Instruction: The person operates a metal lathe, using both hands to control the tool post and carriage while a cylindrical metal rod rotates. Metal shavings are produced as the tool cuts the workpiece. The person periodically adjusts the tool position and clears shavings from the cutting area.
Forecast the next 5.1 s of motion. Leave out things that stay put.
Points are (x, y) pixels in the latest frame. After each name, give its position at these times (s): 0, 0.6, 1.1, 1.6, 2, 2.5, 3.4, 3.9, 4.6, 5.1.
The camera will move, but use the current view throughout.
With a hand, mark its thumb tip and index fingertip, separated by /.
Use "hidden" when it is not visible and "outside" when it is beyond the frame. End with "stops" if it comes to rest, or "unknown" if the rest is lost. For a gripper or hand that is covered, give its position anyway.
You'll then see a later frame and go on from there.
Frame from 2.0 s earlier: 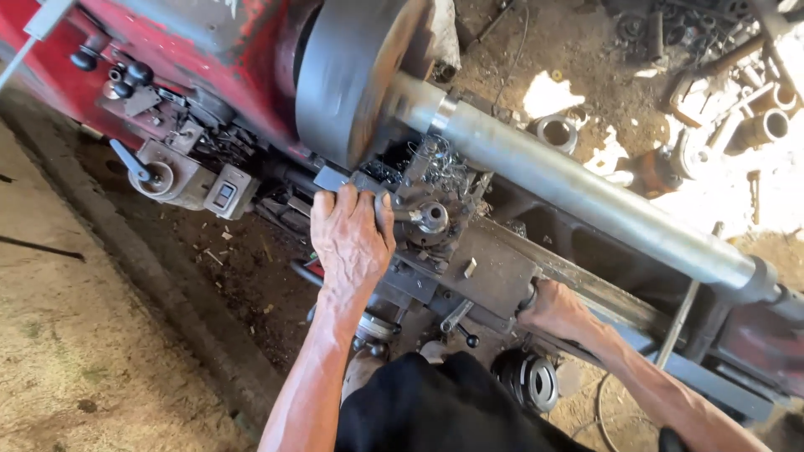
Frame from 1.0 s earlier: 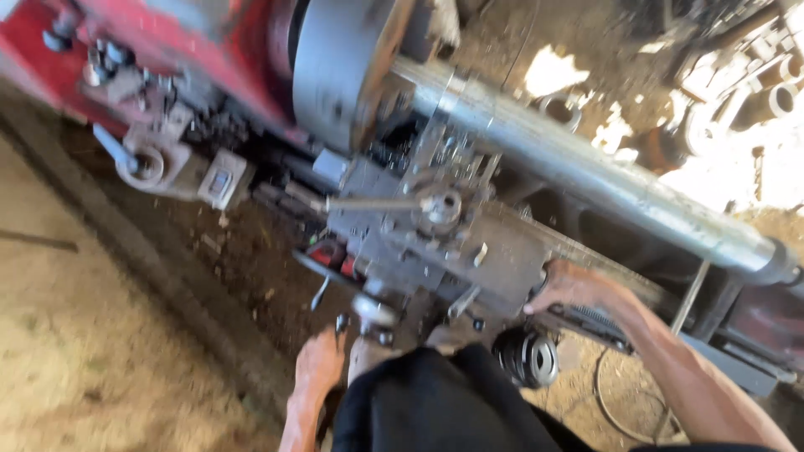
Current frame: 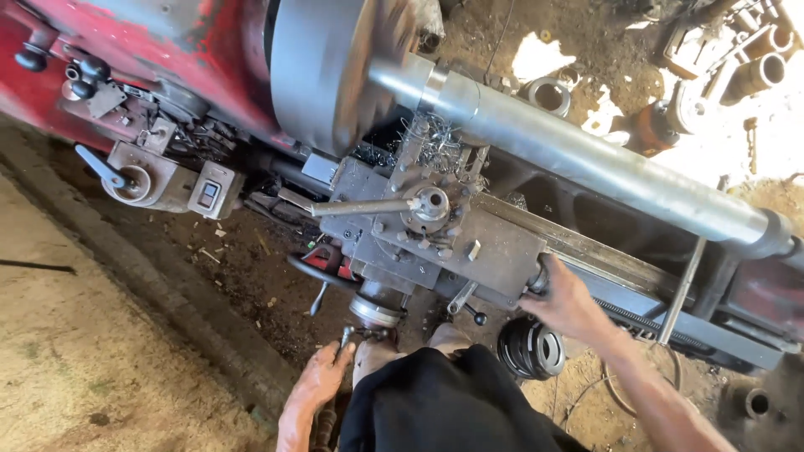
left hand: (350, 343)/(349, 353) (379, 355)/(369, 377) (393, 354)/(387, 363) (381, 343)/(372, 347) (347, 350)/(333, 349) (343, 339)/(334, 342) (341, 342)/(332, 333) (342, 342)/(337, 341) (343, 340)/(334, 336) (347, 344)/(328, 331)
right hand: (519, 305)/(536, 258) (568, 259)/(567, 297) (549, 258)/(540, 269) (538, 286)/(545, 259) (543, 275)/(559, 254) (538, 286)/(547, 261) (534, 292)/(554, 253) (537, 286)/(548, 256) (540, 293)/(549, 272) (543, 301)/(562, 283)

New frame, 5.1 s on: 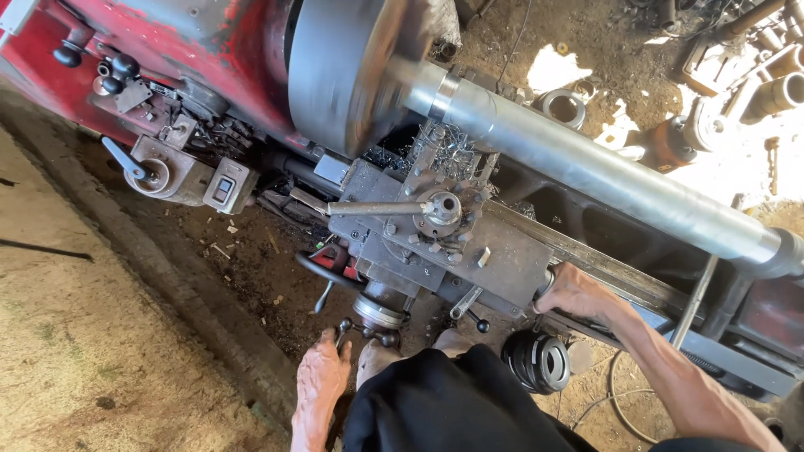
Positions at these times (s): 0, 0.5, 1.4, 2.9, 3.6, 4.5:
left hand: (349, 346)/(332, 332) (458, 323)/(455, 300) (374, 338)/(335, 322) stops
right hand: (547, 314)/(567, 296) (549, 309)/(564, 303) (548, 301)/(551, 265) (527, 313)/(557, 270) (533, 305)/(547, 262) (548, 314)/(551, 283)

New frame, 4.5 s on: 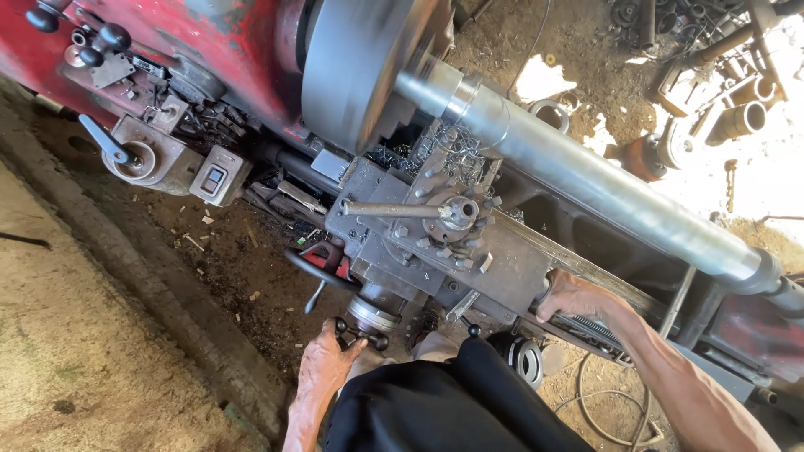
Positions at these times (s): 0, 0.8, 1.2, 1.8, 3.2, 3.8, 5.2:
compound slide feed knob: (546, 293) (546, 295) (567, 291) (574, 315) (561, 300) (559, 296) (545, 296)
left hand: (365, 340)/(332, 322) (447, 342)/(435, 317) (557, 314)/(565, 288) (565, 297)/(558, 290) (561, 296)/(564, 290) (561, 309)/(563, 291) (559, 276)/(554, 283)
right hand: (546, 323)/(547, 291) (552, 318)/(565, 301) (540, 313)/(551, 308) (553, 333)/(566, 294) (544, 310)/(552, 310) (532, 308)/(535, 297) (536, 314)/(546, 302)

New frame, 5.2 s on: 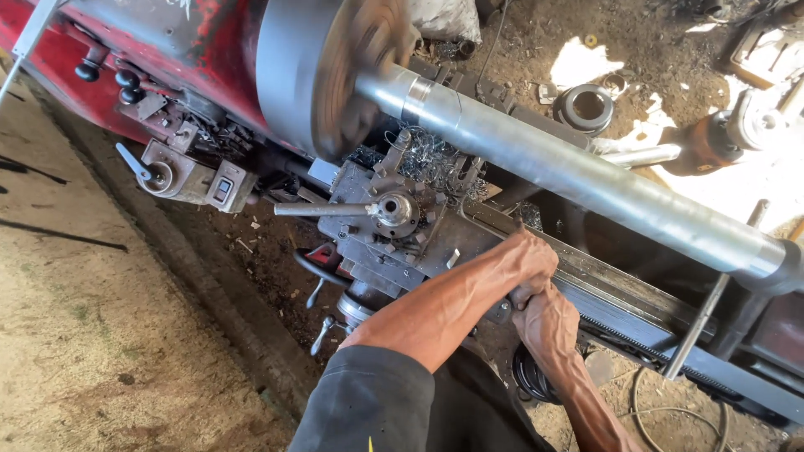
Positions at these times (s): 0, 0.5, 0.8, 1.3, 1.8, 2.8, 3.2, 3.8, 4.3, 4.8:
left hand: (543, 272)/(538, 280) (546, 284)/(528, 283) (517, 307)/(526, 291) (521, 299)/(526, 280) (532, 289)/(519, 285) (540, 271)/(531, 269) (510, 309)/(520, 290) (524, 299)/(528, 284) (541, 283)/(522, 282) (521, 306)/(523, 286)
right hand: (516, 312)/(528, 300) (513, 308)/(529, 276) (518, 299)/(525, 285) (532, 302)/(543, 298) (530, 303)/(538, 302) (522, 306)/(529, 308) (533, 297)/(534, 292) (534, 314)/(546, 302) (523, 316)/(528, 289) (527, 303)/(515, 289)

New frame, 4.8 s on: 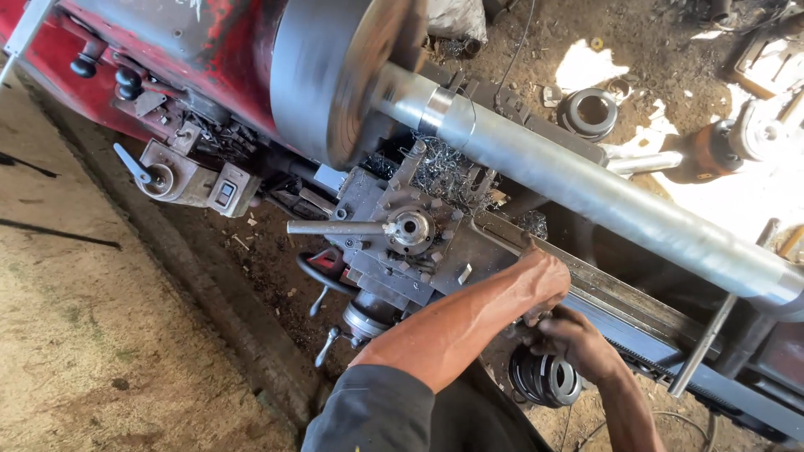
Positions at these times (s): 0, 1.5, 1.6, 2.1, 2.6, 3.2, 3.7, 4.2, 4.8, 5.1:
left hand: (533, 325)/(536, 305) (302, 345)/(295, 335) (306, 346)/(300, 340) (333, 358)/(317, 347) (358, 351)/(318, 337) (361, 347)/(335, 350) (360, 352)/(337, 351) stops
right hand: (541, 325)/(528, 308) (530, 335)/(547, 305) (515, 340)/(544, 302) (582, 298)/(552, 294) (554, 306)/(528, 313) (532, 332)/(548, 307) (529, 340)/(553, 302) (531, 335)/(556, 302) (528, 336)/(549, 308) (532, 331)/(543, 315)

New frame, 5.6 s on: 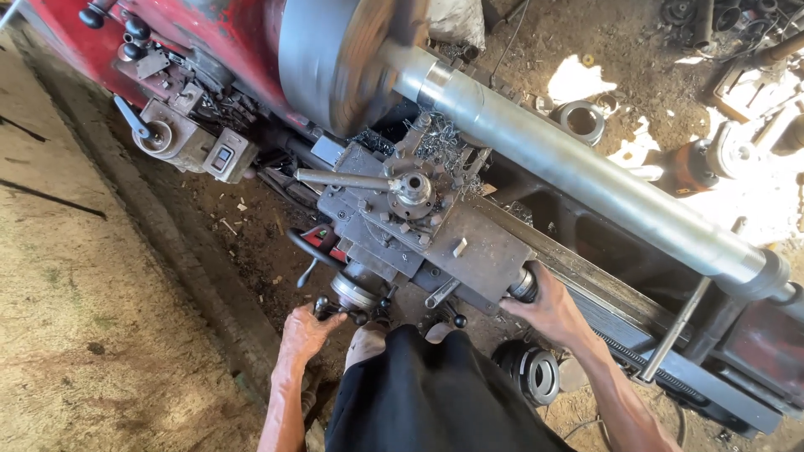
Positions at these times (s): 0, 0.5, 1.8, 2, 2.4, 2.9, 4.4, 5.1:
cross-slide ball crank handle with dial: (344, 308) (344, 310) (344, 306) (345, 307) (345, 307) (343, 305) (307, 288) (307, 288)
left hand: (346, 319)/(327, 324) (345, 319)/(326, 324) (345, 314)/(323, 326) (345, 314)/(323, 326) (344, 315)/(307, 303) (329, 300)/(292, 283) (357, 166)/(337, 176) (349, 159)/(335, 174)
right hand: (507, 295)/(524, 275) (505, 306)/(525, 272) (516, 308)/(533, 272) (514, 308)/(534, 268) (516, 307)/(529, 306) (521, 303)/(531, 300) (514, 293)/(525, 281) (512, 294)/(519, 286)

